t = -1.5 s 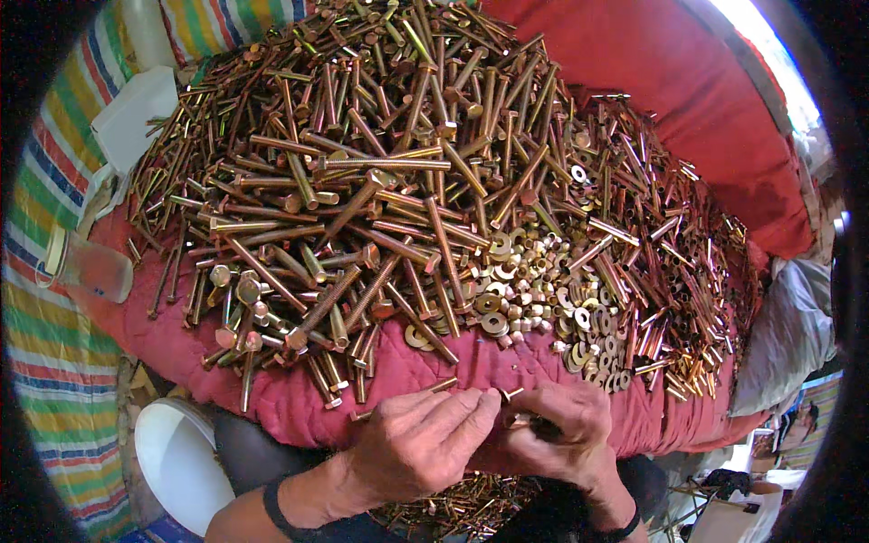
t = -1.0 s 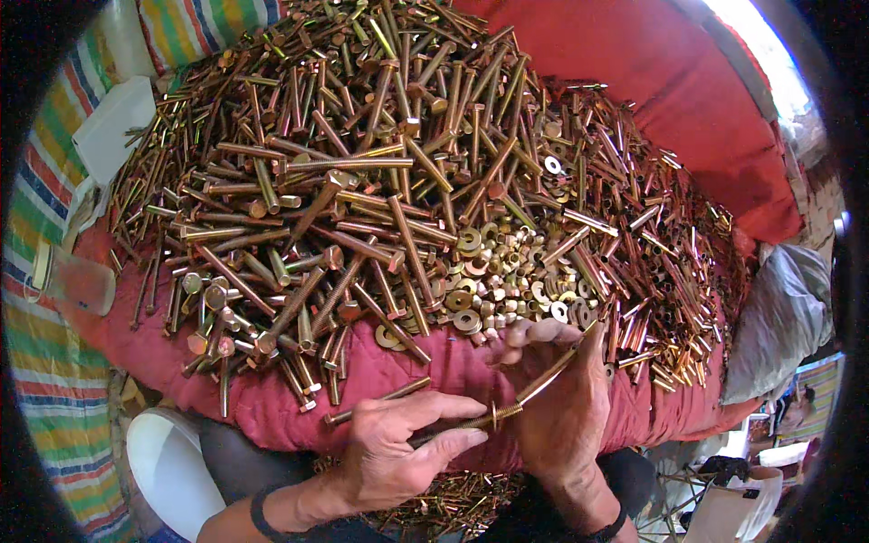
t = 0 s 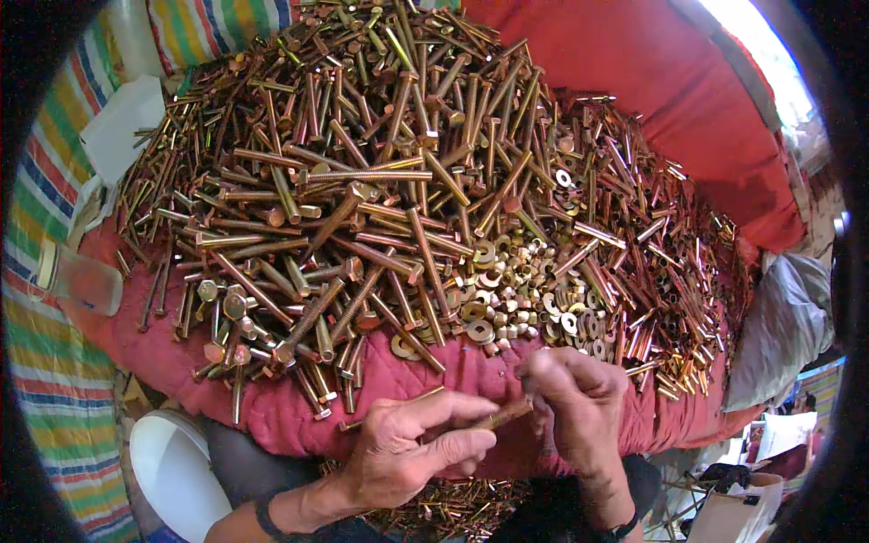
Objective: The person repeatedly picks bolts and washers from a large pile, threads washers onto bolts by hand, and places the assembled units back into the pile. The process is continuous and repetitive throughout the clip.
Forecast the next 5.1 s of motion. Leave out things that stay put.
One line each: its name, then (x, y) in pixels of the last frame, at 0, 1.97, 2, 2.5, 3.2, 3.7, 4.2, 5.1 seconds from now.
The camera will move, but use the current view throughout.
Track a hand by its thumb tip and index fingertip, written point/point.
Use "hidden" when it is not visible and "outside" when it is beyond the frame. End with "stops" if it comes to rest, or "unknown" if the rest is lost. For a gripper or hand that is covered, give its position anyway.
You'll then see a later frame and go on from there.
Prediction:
long brass hex bolt: (471, 430) (483, 457) (483, 457) (483, 459) (478, 462) (472, 453) (475, 453) hidden
long brass hex bolt: (392, 409) (392, 409) (392, 409) (392, 409) (392, 409) (392, 409) (392, 409) (420, 400)
left hand: (491, 441)/(501, 413) (484, 455)/(489, 457) (484, 455)/(490, 460) (491, 458)/(493, 458) (497, 472)/(492, 454) (496, 460)/(494, 448) (495, 463)/(496, 451) (420, 441)/(434, 421)
right hand: (534, 360)/(524, 365) (535, 457)/(538, 433) (535, 458)/(538, 433) (534, 461)/(533, 435) (534, 452)/(540, 446) (525, 456)/(530, 436) (524, 456)/(531, 434) (608, 335)/(624, 316)

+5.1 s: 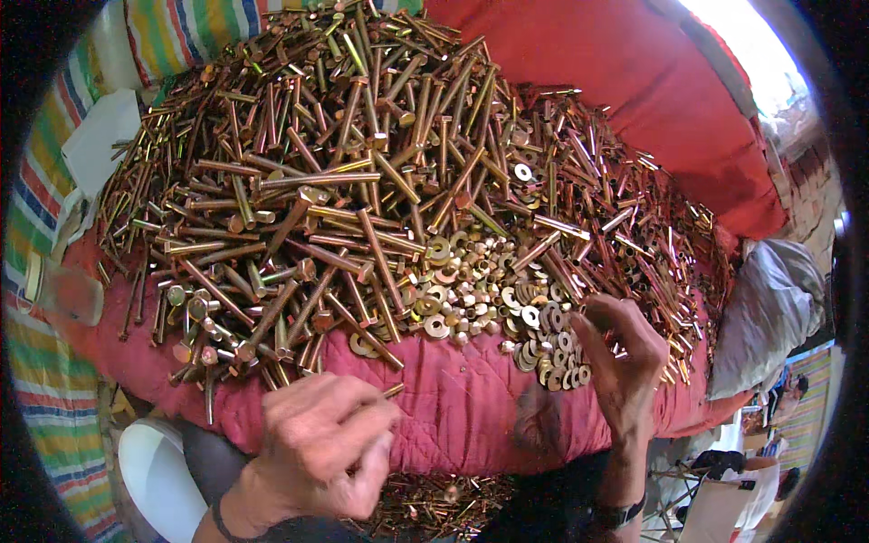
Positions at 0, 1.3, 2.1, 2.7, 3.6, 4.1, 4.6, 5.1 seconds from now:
long brass hex bolt: (380, 396) (396, 403) (427, 409) (415, 446) (410, 422) (413, 427) (423, 436) (424, 451)
flat brass washer: hidden hidden (441, 404) (443, 444) hidden hidden hidden hidden
copper-colored metal sleeve: hidden hidden (497, 398) (488, 441) (399, 421) hidden hidden hidden
small brass cone nut: hidden hidden hidden hidden hidden hidden (478, 423) (475, 445)
left hand: (382, 437)/(393, 417) (390, 415)/(396, 403) (419, 425)/(429, 398) (432, 448)/(442, 421) (430, 434)/(434, 414) (431, 430)/(423, 414) (435, 436)/(426, 434) (432, 448)/(429, 451)
right hand: (574, 327)/(589, 307) (465, 355)/(467, 343) (483, 423)/(478, 391) (477, 461)/(461, 428) (484, 364)/(477, 330) (478, 419)/(481, 384) (476, 446)/(473, 410) (481, 458)/(472, 430)

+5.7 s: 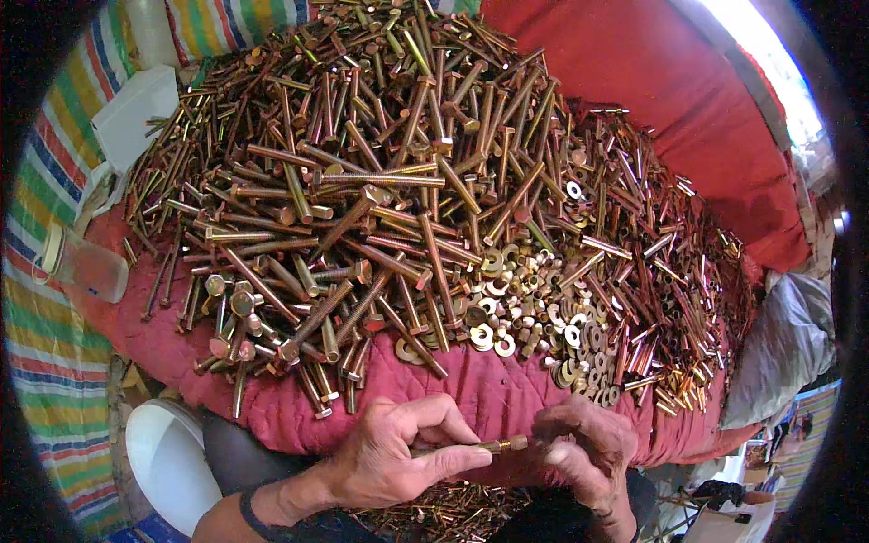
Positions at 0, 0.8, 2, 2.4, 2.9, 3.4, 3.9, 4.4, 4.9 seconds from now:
long brass hex bolt: (410, 338) (410, 338) (407, 345) (445, 394) (438, 405) (441, 401) (465, 422) (475, 442) (462, 425)
flat brass washer: hidden hidden hidden hidden hidden (533, 347) (487, 414) (504, 435) hidden
copper-colored metal sleeve: hidden hidden hidden hidden hidden hidden (498, 440) (554, 404) (496, 412)
left hand: (479, 461)/(467, 450) (482, 466)/(473, 456) (414, 385)/(434, 359) (448, 397)/(454, 376) (445, 409)/(458, 391) (455, 407)/(459, 386) (470, 431)/(477, 414) (491, 450)/(489, 431) (462, 424)/(467, 376)
right hand: (529, 451)/(538, 427) (515, 457)/(519, 434) (623, 348)/(638, 320) (600, 362)/(582, 358) (512, 359)/(523, 343) (535, 368)/(541, 356) (496, 446)/(503, 416) (612, 361)/(552, 349) (497, 416)/(512, 364)

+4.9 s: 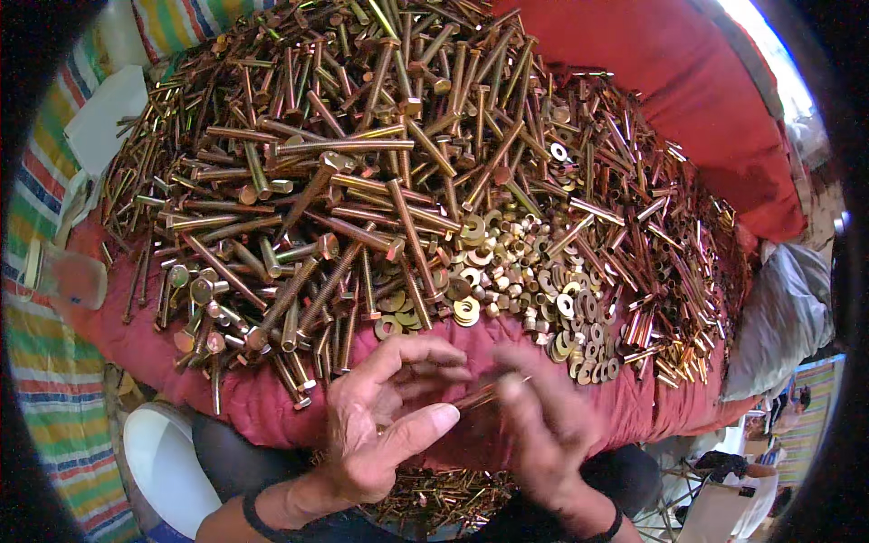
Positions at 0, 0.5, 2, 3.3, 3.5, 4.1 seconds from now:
long brass hex bolt: (448, 410) (457, 391) (450, 404) (466, 443) stops
small brass cone nut: hidden (539, 339) (563, 371) (519, 436) (509, 430) (507, 439)
left hand: (448, 408)/(452, 356) (475, 408)/(477, 376) (466, 414)/(479, 381) (487, 456)/(486, 436) stops
right hand: (488, 397)/(501, 340) (534, 358)/(550, 341) (556, 386)/(561, 356) (523, 439)/(525, 432) (513, 445)/(523, 406) (507, 454)/(504, 421)

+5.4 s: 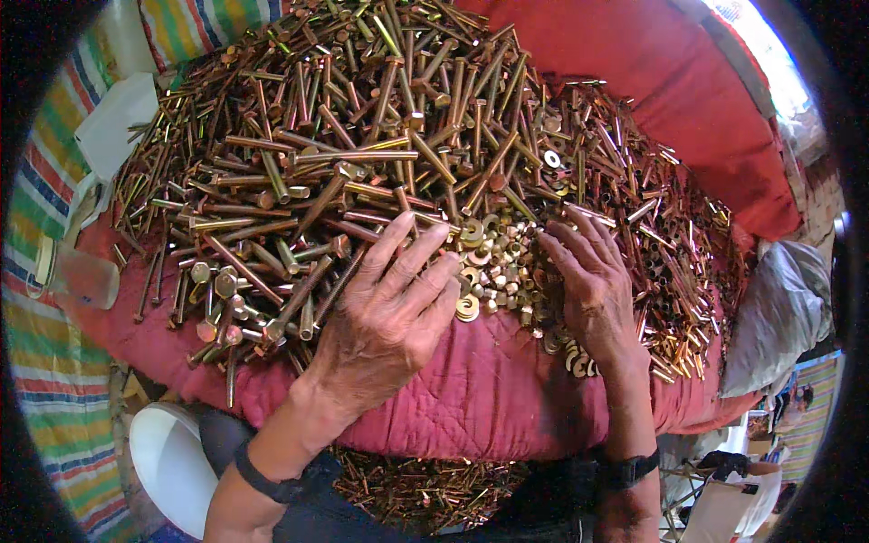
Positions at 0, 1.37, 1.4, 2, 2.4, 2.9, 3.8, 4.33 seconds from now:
long brass hex bolt: (421, 258) (427, 371) (430, 373) (453, 379) (452, 393) (446, 422) (456, 382) (453, 398)
flat brass washer: hidden (491, 320) (493, 325) (492, 364) (499, 389) hidden hidden hidden
copper-colored metal sleeve: hidden (539, 345) (544, 347) (514, 393) hidden hidden (444, 384) (433, 402)
left hand: (437, 307)/(442, 286) (434, 376)/(435, 358) (440, 379)/(437, 360) (458, 384)/(461, 370) (463, 403)/(463, 386) (454, 368)/(487, 378) (476, 384)/(475, 374) (476, 405)/(477, 395)
right hand: (570, 273)/(550, 235) (504, 328)/(502, 320) (507, 331)/(504, 323) (504, 404)/(502, 361) (518, 408)/(509, 372) (459, 465)/(443, 423) (536, 343)/(541, 325) (521, 400)/(518, 374)

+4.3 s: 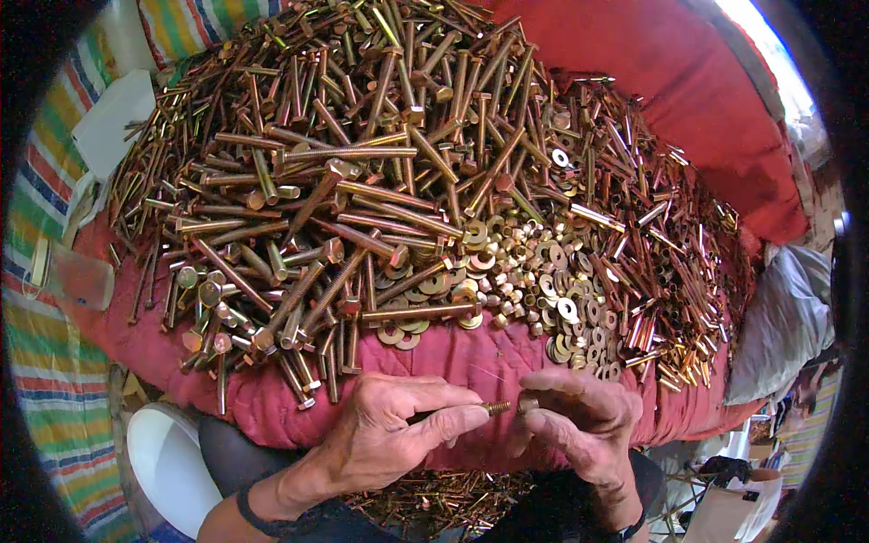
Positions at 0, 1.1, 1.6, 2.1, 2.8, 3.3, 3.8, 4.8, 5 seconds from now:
long brass hex bolt: (452, 413) (462, 435) (458, 435) (460, 432) hidden hidden hidden hidden hidden
long brass hex bolt: (418, 312) (418, 312) (418, 312) (418, 312) (424, 312) (420, 324) (419, 373) (467, 399) (470, 408)
copper-colored metal sleeve: hidden hidden hidden hidden hidden hidden (502, 358) (551, 397) (539, 420)
small brass cone nut: (528, 403) (522, 431) (514, 436) (514, 432) hidden hidden hidden hidden hidden
left hand: (476, 418)/(478, 407) (488, 440)/(487, 430) (490, 441)/(490, 432) (486, 437)/(490, 433) (412, 342)/(427, 307) (415, 348)/(409, 309) (428, 390)/(424, 364) (461, 416)/(451, 406) (469, 419)/(463, 411)
right hand: (525, 413)/(521, 385) (521, 441)/(529, 409) (514, 443)/(520, 413) (510, 439)/(518, 418) (622, 289)/(631, 254) (584, 332)/(569, 309) (492, 348)/(489, 330) (523, 377)/(531, 368) (515, 397)/(521, 386)

